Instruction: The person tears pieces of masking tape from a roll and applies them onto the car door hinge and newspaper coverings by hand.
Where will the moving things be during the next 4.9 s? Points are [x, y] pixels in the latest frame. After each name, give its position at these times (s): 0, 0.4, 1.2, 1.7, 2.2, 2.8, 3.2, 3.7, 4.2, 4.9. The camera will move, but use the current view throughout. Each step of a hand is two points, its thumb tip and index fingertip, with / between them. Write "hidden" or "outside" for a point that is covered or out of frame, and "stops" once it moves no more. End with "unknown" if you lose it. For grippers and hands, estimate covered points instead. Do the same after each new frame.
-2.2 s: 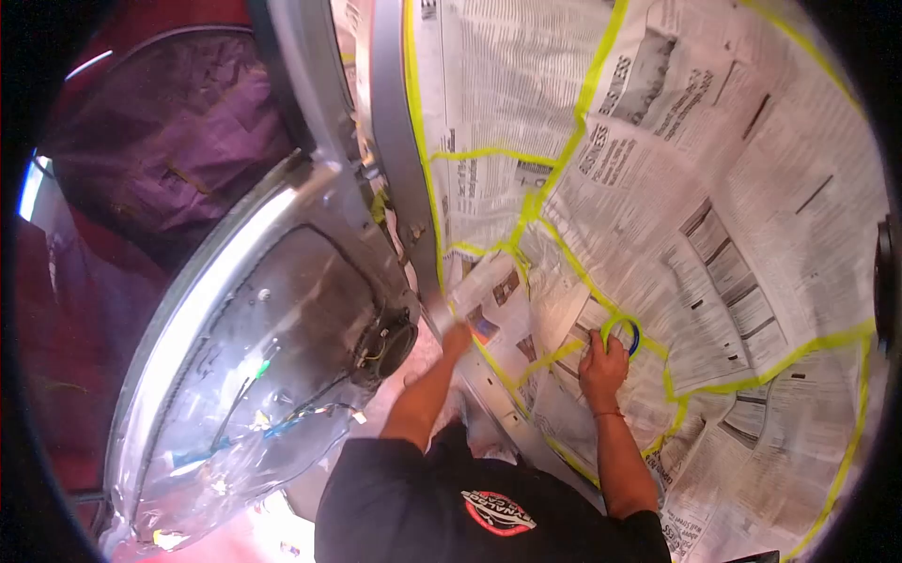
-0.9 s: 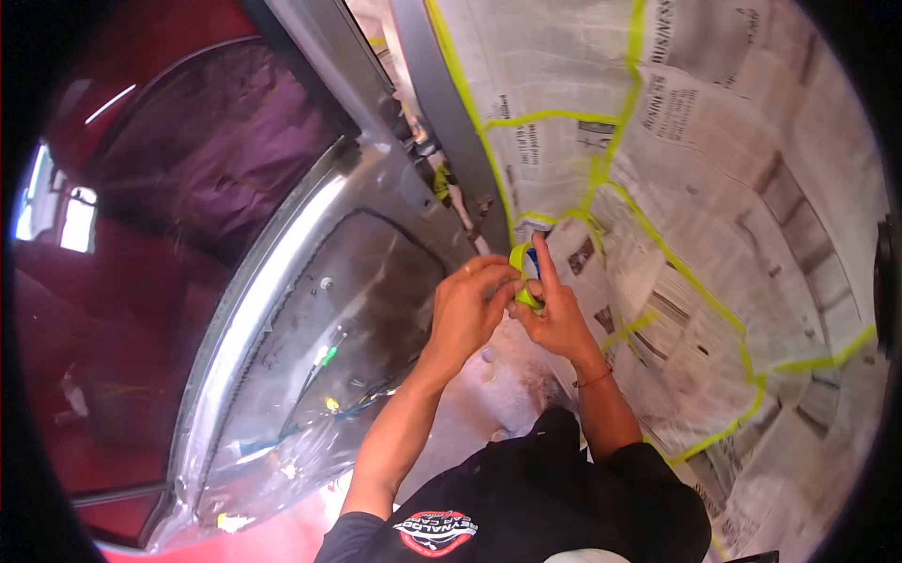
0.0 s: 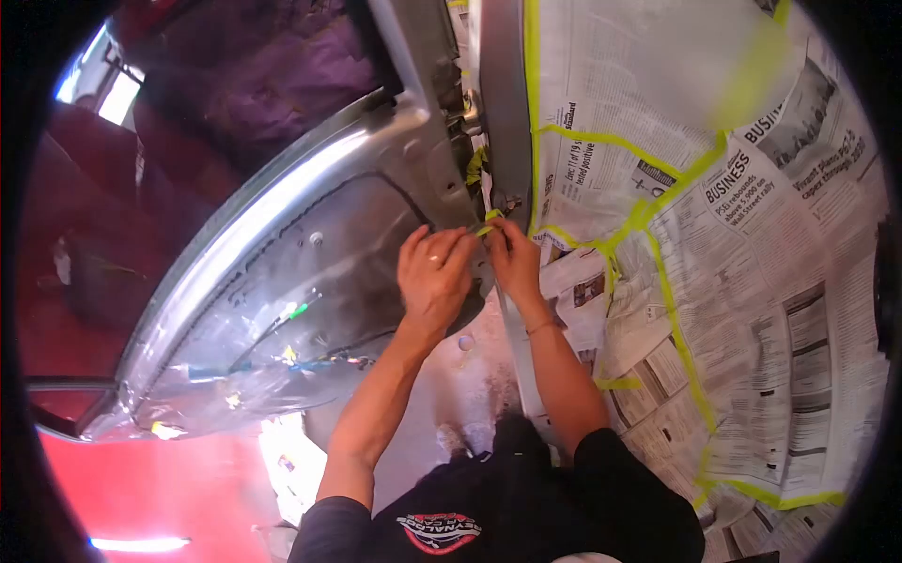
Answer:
yellow-green masking tape roll: [495, 221] [522, 355] [690, 419] stops
strip of yellow-green masking tape: [481, 231] [450, 396] [520, 271] [506, 163] [484, 170] [482, 178] [486, 179] [483, 183] [485, 174] [482, 174]
left hand: [461, 253]/[469, 240] [401, 407]/[410, 413] [512, 244]/[518, 240] [505, 139]/[496, 134] [472, 151]/[477, 149] [486, 152]/[480, 151] [480, 150]/[482, 149] [488, 148]/[484, 144] [482, 149]/[480, 148] [471, 160]/[473, 155]
right hand: [491, 233]/[491, 222] [498, 379]/[497, 370] [530, 284]/[563, 254] [515, 173]/[512, 175] [479, 184]/[504, 186] [486, 181]/[503, 191] [486, 180]/[502, 191] [485, 195]/[487, 195] [486, 186]/[484, 186] [486, 179]/[486, 196]

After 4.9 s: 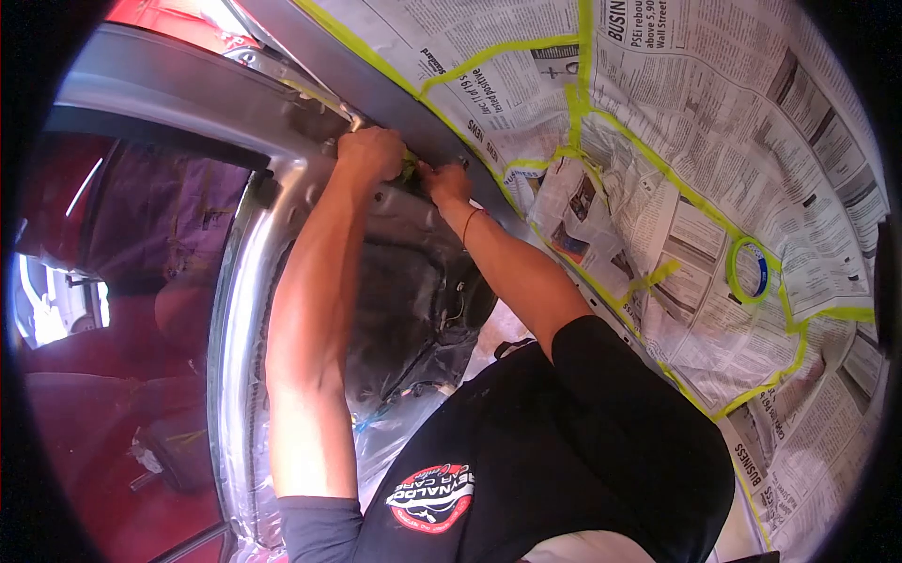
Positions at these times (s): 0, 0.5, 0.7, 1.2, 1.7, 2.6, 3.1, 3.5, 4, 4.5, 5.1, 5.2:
strip of yellow-green masking tape: [410, 163] [409, 167] [411, 166] [414, 169] [414, 165] [375, 164] [382, 155] [383, 145] [382, 147] [384, 148] [387, 155] [391, 158]
left hand: [384, 161]/[386, 155] [390, 158]/[389, 156] [391, 154]/[388, 153] [388, 153]/[385, 152] [385, 150]/[383, 148] [456, 201]/[450, 192] [406, 163]/[397, 171] [387, 152]/[387, 151] [388, 149]/[391, 150] [383, 148]/[396, 149] [397, 156]/[399, 166] [422, 173]/[404, 174]
right hand: [419, 164]/[431, 178] [415, 166]/[433, 183] [419, 164]/[437, 182] [441, 192]/[424, 175] [430, 176]/[412, 153] [409, 143]/[390, 124] [406, 149]/[379, 132] [466, 125]/[443, 111] [489, 131]/[451, 110] [484, 136]/[449, 101] [475, 138]/[449, 93] [489, 129]/[464, 87]

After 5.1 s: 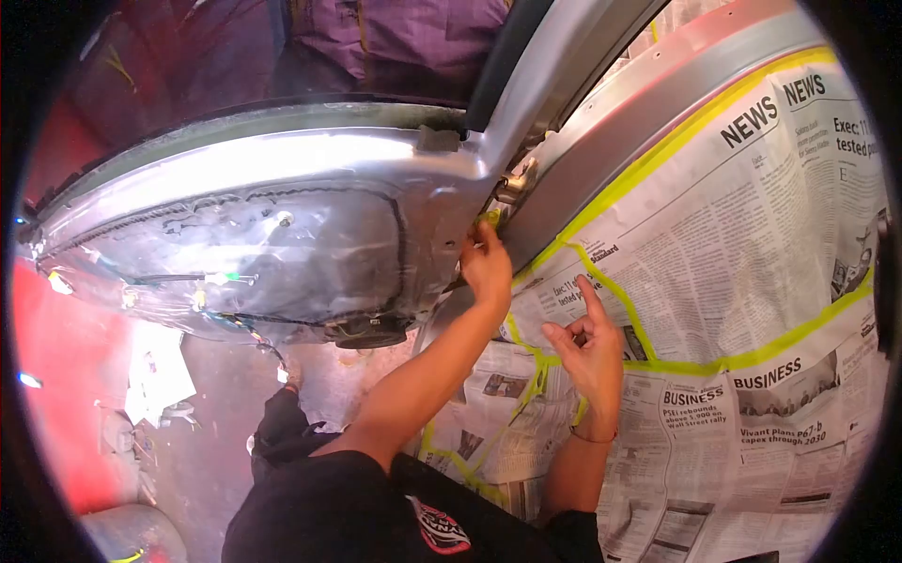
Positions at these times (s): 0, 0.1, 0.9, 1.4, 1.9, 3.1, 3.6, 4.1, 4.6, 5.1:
left hand: [490, 227]/[476, 226] [481, 259]/[472, 239] [472, 247]/[470, 250] [478, 242]/[484, 236] [476, 237]/[476, 257] [479, 243]/[483, 243] [482, 232]/[492, 232] [485, 251]/[479, 243] [490, 246]/[483, 233] [487, 259]/[478, 238]
right hand: [547, 327]/[579, 281] [558, 335]/[588, 294] [514, 373]/[526, 338] [509, 375]/[518, 344] [502, 370]/[511, 341] [513, 373]/[516, 348] [507, 376]/[514, 350] [508, 374]/[516, 349] [506, 384]/[515, 359] [511, 381]/[523, 356]

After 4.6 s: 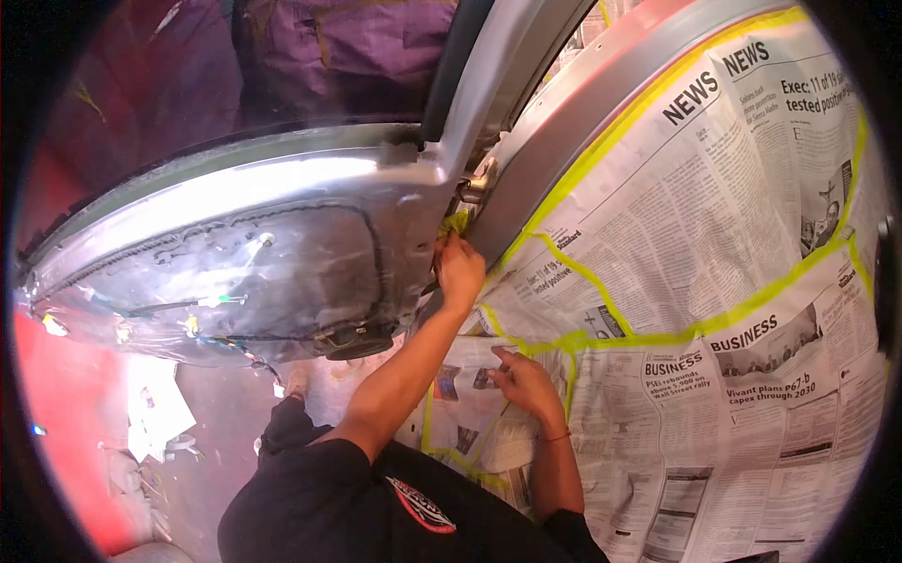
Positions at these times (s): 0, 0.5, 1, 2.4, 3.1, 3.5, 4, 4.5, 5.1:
yellow-green masking tape roll: hidden hidden hidden [550, 528] [528, 492] [527, 490] [539, 510] [551, 534] [529, 512]
left hand: [461, 245]/[453, 234] [460, 258]/[449, 239] [455, 252]/[453, 228] [462, 381]/[467, 378] [513, 487]/[541, 472] [514, 483]/[531, 472] [513, 483]/[532, 482] [513, 504]/[533, 491] [498, 495]/[513, 494]
right hand: [491, 375]/[497, 350] [496, 371]/[505, 346] [496, 373]/[504, 347] [562, 536]/[575, 531] [502, 506]/[515, 497] [504, 506]/[519, 495] [540, 515]/[559, 505] [543, 537]/[552, 534] [512, 515]/[525, 510]

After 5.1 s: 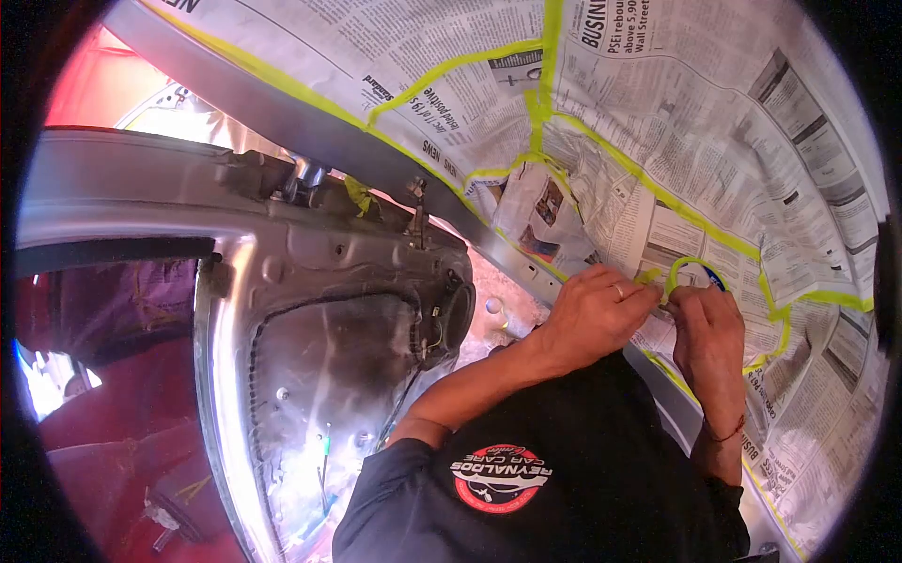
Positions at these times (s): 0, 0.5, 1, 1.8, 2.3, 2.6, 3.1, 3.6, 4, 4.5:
yellow-green masking tape roll: [693, 281] [735, 266] [738, 279] stops
short piece of yellow-green masking tape: [664, 296] [602, 240] [506, 207] [369, 204] [365, 213] [363, 208] [367, 204] [364, 203] [377, 217] [379, 222]
left hand: [643, 308]/[653, 294] [594, 271]/[606, 254] [394, 261]/[499, 206] [257, 309]/[214, 317] [256, 310]/[212, 322] [258, 316]/[212, 330] [255, 311]/[212, 320] [372, 217]/[370, 192] [348, 232]/[347, 233] [353, 226]/[349, 223]
right hand: [675, 313]/[678, 298] [731, 281]/[744, 245] [503, 240]/[496, 198] [376, 205]/[387, 213] [366, 215]/[376, 226] [365, 215]/[378, 225] [361, 214]/[389, 224] [361, 209]/[391, 220] [387, 223]/[384, 223] [388, 232]/[389, 230]

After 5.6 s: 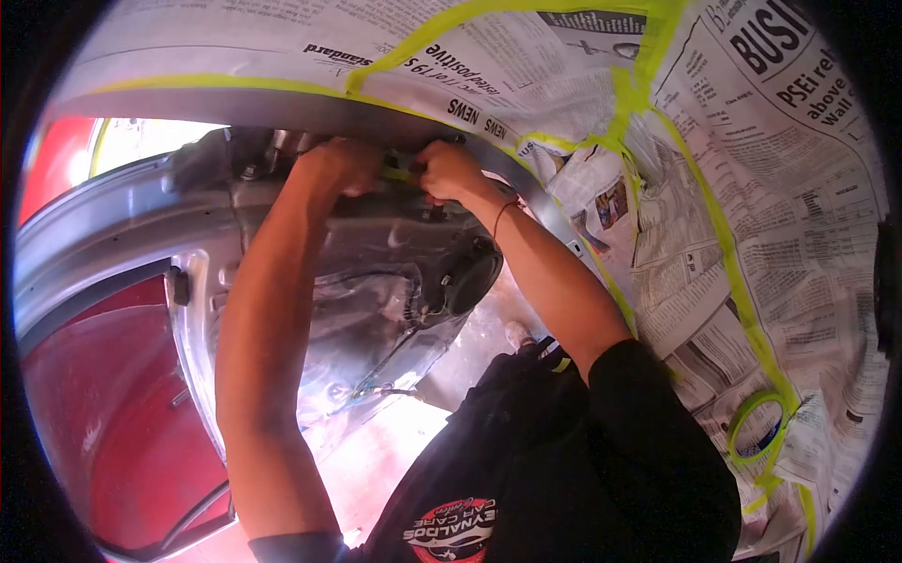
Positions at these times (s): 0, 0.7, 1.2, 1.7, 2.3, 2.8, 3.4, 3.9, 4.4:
short piece of yellow-green masking tape: [396, 173] [392, 172] [391, 172] [391, 169] [395, 171] [390, 175] [393, 166] [388, 164] [374, 175]
left hand: [359, 184]/[362, 178] [349, 185]/[353, 178] [353, 188]/[356, 179] [352, 192]/[361, 181] [355, 188]/[363, 176] [361, 192]/[366, 177] [357, 193]/[359, 182] [354, 194]/[360, 187] [437, 266]/[453, 247]
right hand: [422, 177]/[416, 174] [420, 177]/[421, 173] [417, 177]/[417, 175] [417, 172]/[417, 175] [419, 183]/[415, 169] [409, 183]/[410, 165] [405, 178]/[400, 164] [402, 181]/[400, 171] [442, 213]/[446, 185]

